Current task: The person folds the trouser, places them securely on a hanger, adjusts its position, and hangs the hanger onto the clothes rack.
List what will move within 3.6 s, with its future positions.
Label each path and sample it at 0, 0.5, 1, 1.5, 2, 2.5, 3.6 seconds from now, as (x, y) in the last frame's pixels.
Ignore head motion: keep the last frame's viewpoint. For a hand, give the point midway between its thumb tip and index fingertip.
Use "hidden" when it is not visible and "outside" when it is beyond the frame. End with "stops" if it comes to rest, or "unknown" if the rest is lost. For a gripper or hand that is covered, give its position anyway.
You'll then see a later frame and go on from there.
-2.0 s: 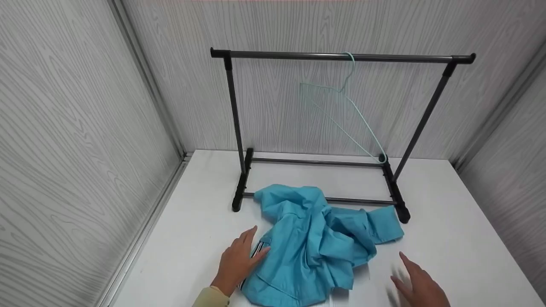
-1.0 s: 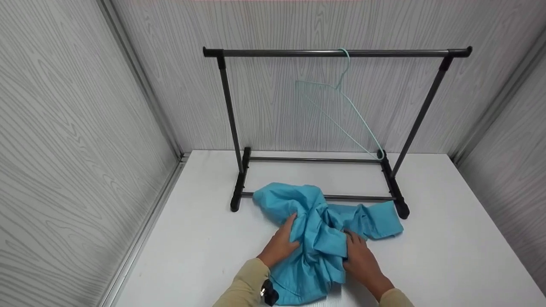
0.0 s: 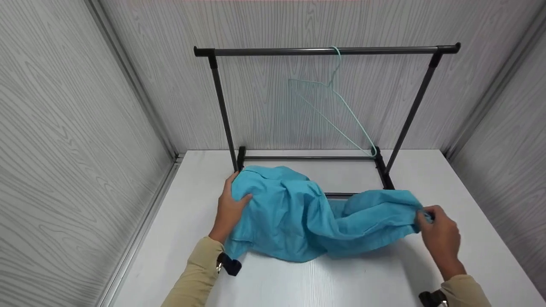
turquoise trousers: (307, 217) (305, 228) (297, 238) (298, 241) (304, 248) (304, 239) (308, 200)
left hand: (241, 179) (223, 204) (251, 260) (251, 272) (214, 250) (193, 220) (188, 163)
right hand: (417, 208) (420, 225) (364, 253) (366, 254) (387, 232) (403, 223) (426, 181)

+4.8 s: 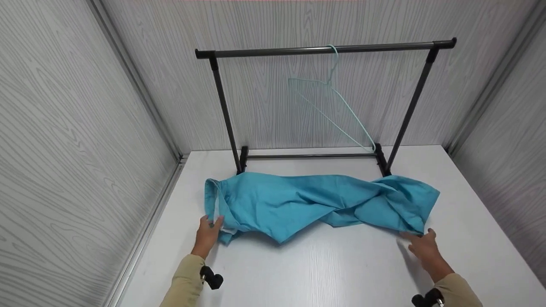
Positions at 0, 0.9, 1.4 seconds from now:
left hand: (211, 211) (216, 213) (189, 190)
right hand: (410, 225) (434, 179) (455, 155)

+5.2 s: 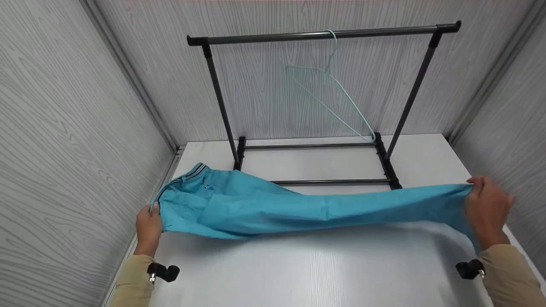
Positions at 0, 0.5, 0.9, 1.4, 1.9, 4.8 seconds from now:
turquoise trousers: (311, 211) (309, 241) (311, 242) (312, 242) (313, 240) (307, 226)
left hand: (156, 203) (146, 226) (197, 213) (274, 195) (298, 201) (217, 200)
right hand: (468, 178) (464, 197) (444, 210) (397, 212) (389, 215) unknown

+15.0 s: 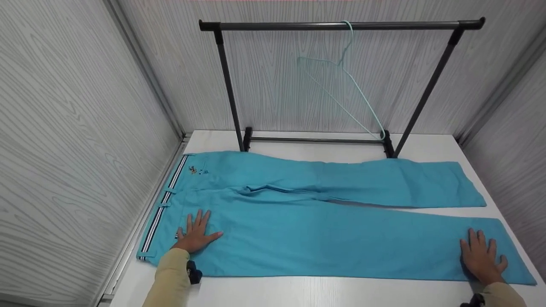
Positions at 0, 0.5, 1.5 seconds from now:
left hand: (211, 218) (228, 250) (311, 257)
right hand: (463, 230) (459, 241) (320, 264)

